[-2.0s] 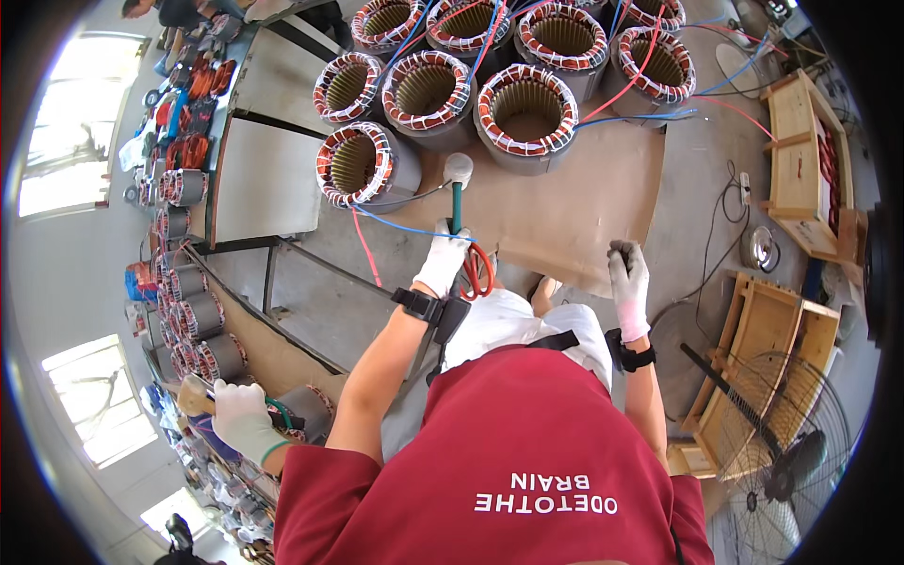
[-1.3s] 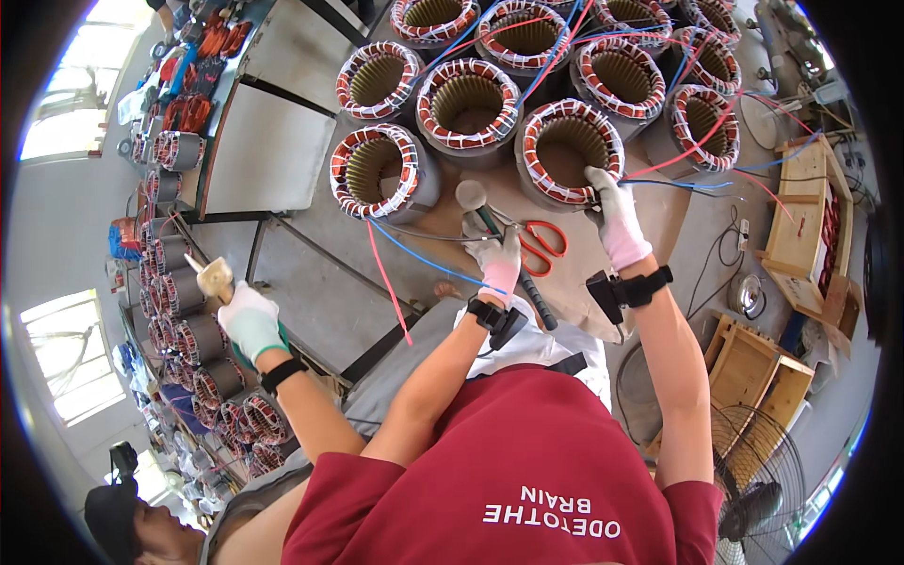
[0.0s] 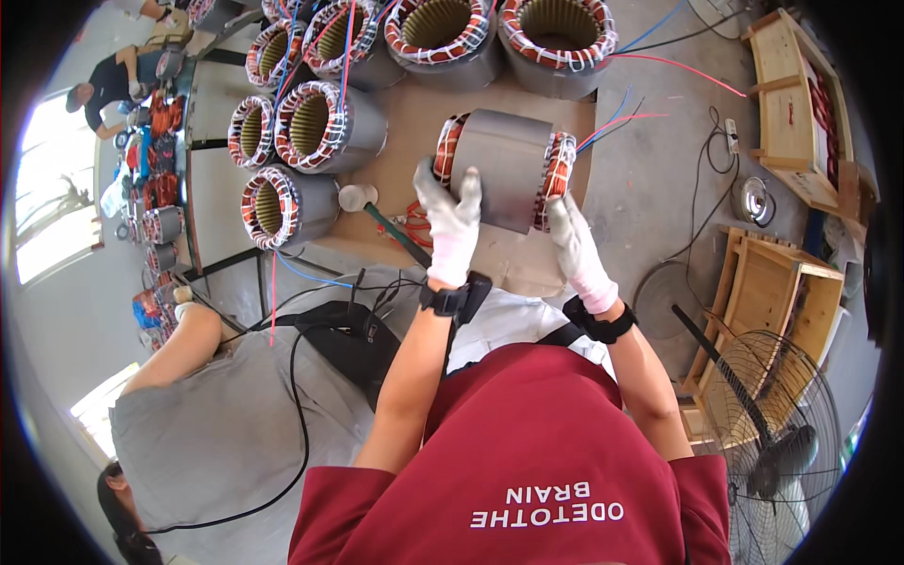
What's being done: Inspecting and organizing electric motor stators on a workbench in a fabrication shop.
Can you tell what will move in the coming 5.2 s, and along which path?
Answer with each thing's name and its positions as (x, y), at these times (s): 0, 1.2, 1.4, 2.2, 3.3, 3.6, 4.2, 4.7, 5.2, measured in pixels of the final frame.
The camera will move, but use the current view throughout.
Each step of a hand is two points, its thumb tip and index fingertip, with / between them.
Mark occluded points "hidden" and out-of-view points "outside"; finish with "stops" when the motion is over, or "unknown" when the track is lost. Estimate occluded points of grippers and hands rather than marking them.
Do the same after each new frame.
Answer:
grey motor stator with copper windings: (503, 169) (460, 187) (456, 175) (458, 173) (458, 202) (458, 180) (468, 170) (482, 185) (497, 188)
left hand: (474, 174)/(430, 157) (383, 164)/(401, 162) (382, 180)/(392, 161) (381, 175)/(390, 159) (385, 184)/(384, 178) (403, 189)/(370, 141) (413, 147)/(395, 123) (410, 163)/(427, 167) (428, 174)/(459, 178)
right hand: (552, 201)/(544, 188) (550, 255)/(545, 225) (543, 241)/(536, 206) (551, 247)/(542, 213) (539, 264)/(555, 234) (546, 248)/(560, 232) (573, 261)/(591, 249) (568, 297)/(582, 277) (574, 205)/(573, 182)

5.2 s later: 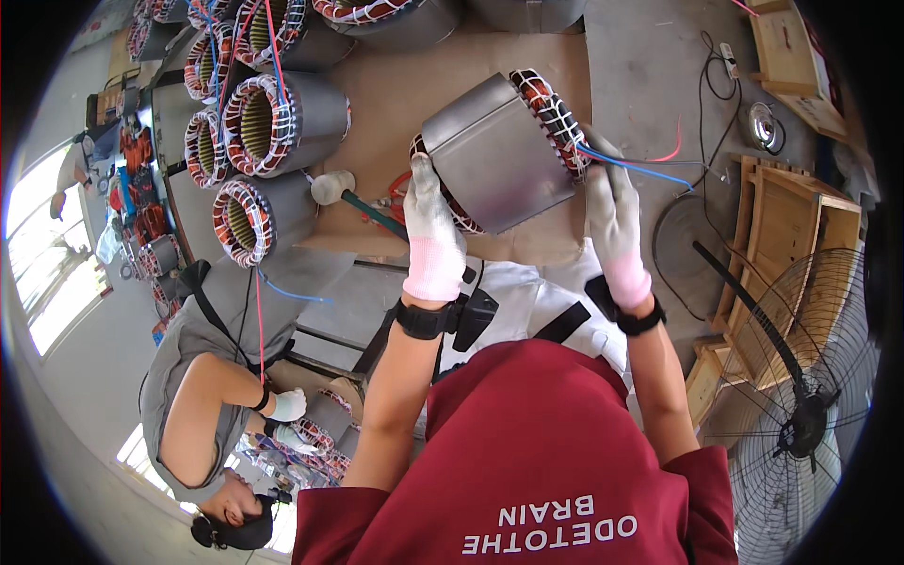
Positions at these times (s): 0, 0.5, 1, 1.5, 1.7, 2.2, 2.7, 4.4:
grey motor stator with copper windings: (497, 153) (495, 149) (503, 147) (499, 152) (498, 154) (502, 168) (515, 170) (504, 172)
left hand: (411, 153)/(451, 150) (411, 153)/(445, 139) (417, 151)/(450, 141) (405, 163)/(436, 147) (401, 173)/(425, 154) (426, 183)/(447, 165) (432, 144)/(455, 158) (427, 246)/(442, 220)
right hand: (591, 167)/(586, 139) (591, 143)/(573, 127) (602, 140)/(589, 133) (710, 130)/(695, 117) (724, 134)/(715, 124) (661, 170)/(650, 137) (565, 253)/(565, 198) (576, 209)/(581, 180)

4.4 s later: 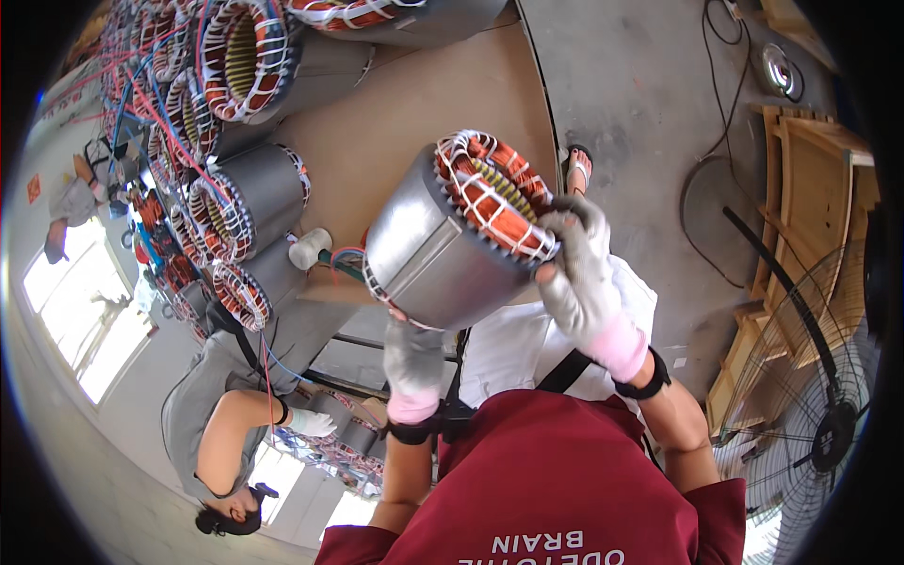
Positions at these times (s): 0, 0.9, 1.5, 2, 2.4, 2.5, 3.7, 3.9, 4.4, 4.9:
grey motor stator with copper windings: (455, 233) (442, 237) (437, 231) (429, 187) (465, 269) (468, 272) (584, 198) (582, 202) (559, 208) (446, 236)
red-handled scissors: (383, 249) (383, 249) (383, 249) (383, 249) (383, 249) (383, 249) (456, 228) (461, 224) (360, 232) (347, 223)
left hand: (392, 320)/(410, 281) (347, 293)/(360, 253) (338, 276)/(349, 238) (305, 209)/(340, 189) (361, 277)/(406, 246) (366, 276)/(409, 249) (439, 238)/(439, 227) (446, 238)/(442, 228) (379, 254)/(377, 254) (369, 240)/(358, 232)
right hand: (529, 278)/(546, 226) (522, 309)/(522, 276) (505, 311)/(514, 278) (525, 279)/(519, 234) (563, 259)/(540, 247) (556, 260)/(537, 250) (607, 252)/(623, 241) (607, 250)/(625, 254) (568, 271)/(585, 248) (405, 291)/(421, 273)

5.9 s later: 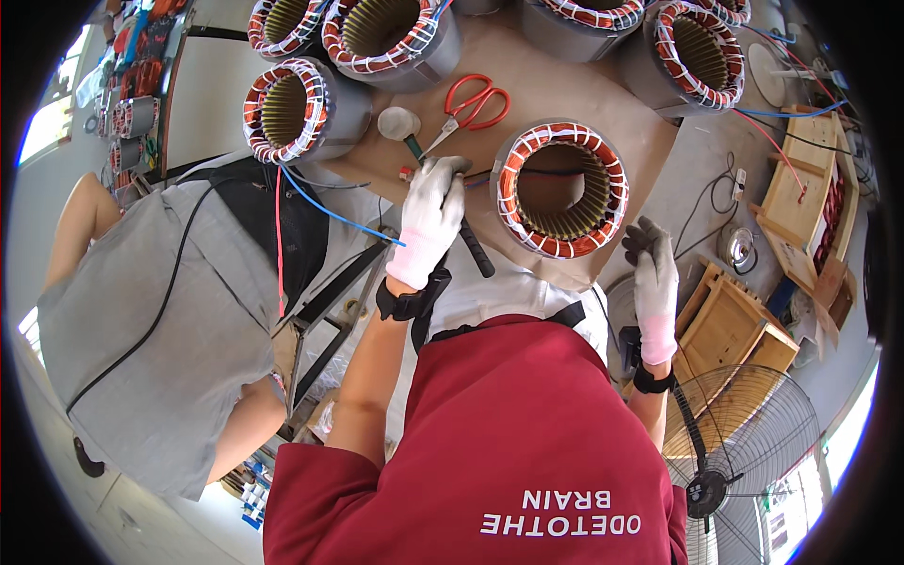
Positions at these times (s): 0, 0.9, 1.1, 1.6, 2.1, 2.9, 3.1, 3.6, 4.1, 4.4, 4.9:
grey motor stator with copper windings: (561, 188) (579, 201) (590, 221) (591, 237) (538, 247) (568, 218) (568, 218) (564, 205) (579, 184) (611, 158) (595, 160)
left hand: (454, 180)/(460, 170) (526, 168)/(533, 149) (561, 238)/(550, 179) (547, 233)/(597, 203) (469, 260)/(460, 230) (500, 172)/(486, 151) (486, 172)/(488, 160) (489, 176)/(503, 157) (518, 192)/(525, 182) (507, 175)/(514, 164) (558, 151)/(542, 105)
right hand: (647, 253)/(640, 224) (623, 210)/(636, 167) (625, 250)/(649, 210) (660, 188)/(640, 182) (598, 233)/(582, 237) (517, 307)/(522, 256) (577, 344)/(562, 330) (585, 259)/(593, 229) (638, 190)/(635, 169) (683, 184)/(680, 158) (607, 193)/(652, 180)

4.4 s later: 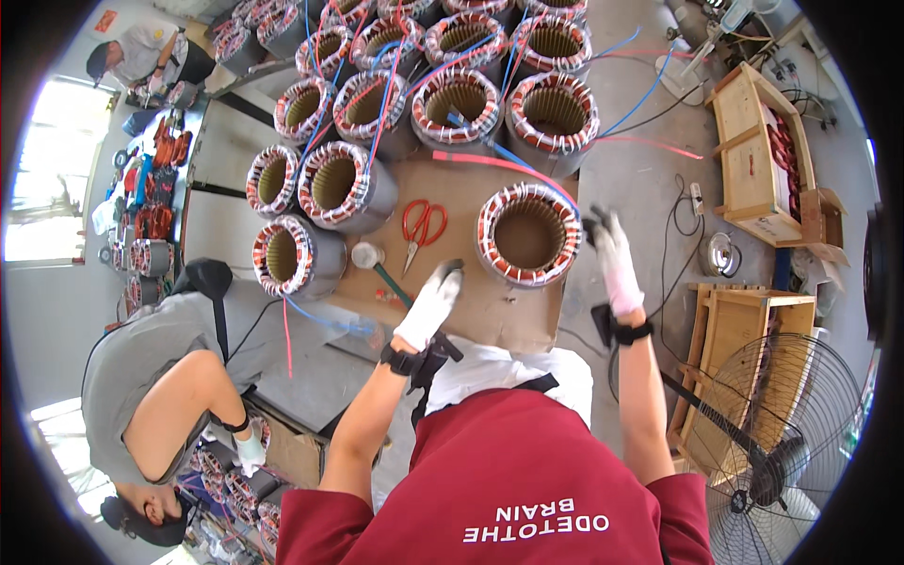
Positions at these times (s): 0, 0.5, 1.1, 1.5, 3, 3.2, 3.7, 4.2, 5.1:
grey motor stator with copper windings: (527, 234) (514, 242) (525, 253) (540, 263) (529, 258) stops
left hand: (452, 280)/(458, 270) (484, 247)/(463, 217) (498, 261)/(475, 232) (511, 268)/(486, 241) (342, 322)/(343, 314) (302, 284)/(298, 281) (304, 265)/(315, 262) (294, 270)/(311, 275) (284, 277)/(299, 284)
right hand: (591, 224)/(583, 205) (531, 263)/(570, 235) (542, 277)/(571, 248) (558, 285)/(583, 255) (605, 289)/(600, 288) (592, 284)/(589, 285) (593, 310)/(594, 311) (581, 315)/(576, 308) (587, 303)/(585, 296)

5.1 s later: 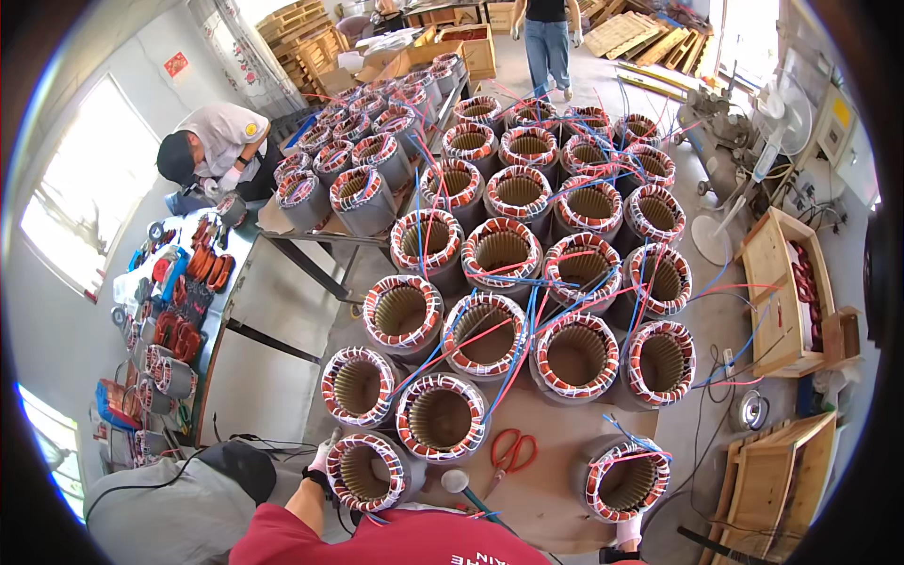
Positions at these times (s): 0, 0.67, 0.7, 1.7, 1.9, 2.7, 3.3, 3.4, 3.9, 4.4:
grey motor stator with copper windings: (621, 477) (621, 477) (621, 477) (628, 486) (624, 489) outside outside outside outside outside
white-headed mallet with green handle: (477, 504) (477, 504) (477, 504) (503, 507) (508, 514) outside outside outside outside outside
red-handled scissors: (508, 458) (508, 458) (508, 458) (520, 463) (514, 469) outside outside outside outside (495, 559)
cardboard-covered cart of stators: (523, 304) (523, 304) (523, 304) (543, 301) (537, 306) (524, 484) (520, 469) (526, 468) (517, 446) (509, 407)
left hand: (337, 430)/(351, 438) (348, 426)/(362, 435) (348, 425)/(363, 434) (360, 450)/(367, 446) (367, 462)/(381, 456) (386, 555)/(391, 546) (377, 551)/(385, 546) (380, 551)/(389, 546) (372, 539)/(382, 529) (390, 516)/(389, 507)
right hand: (636, 475)/(634, 469) (643, 487)/(644, 481) (645, 487)/(646, 481) (649, 484)/(653, 476) (642, 487)/(658, 475) outside outside/(626, 559) (629, 560)/(632, 554) (629, 548)/(631, 542) (629, 538)/(629, 531)

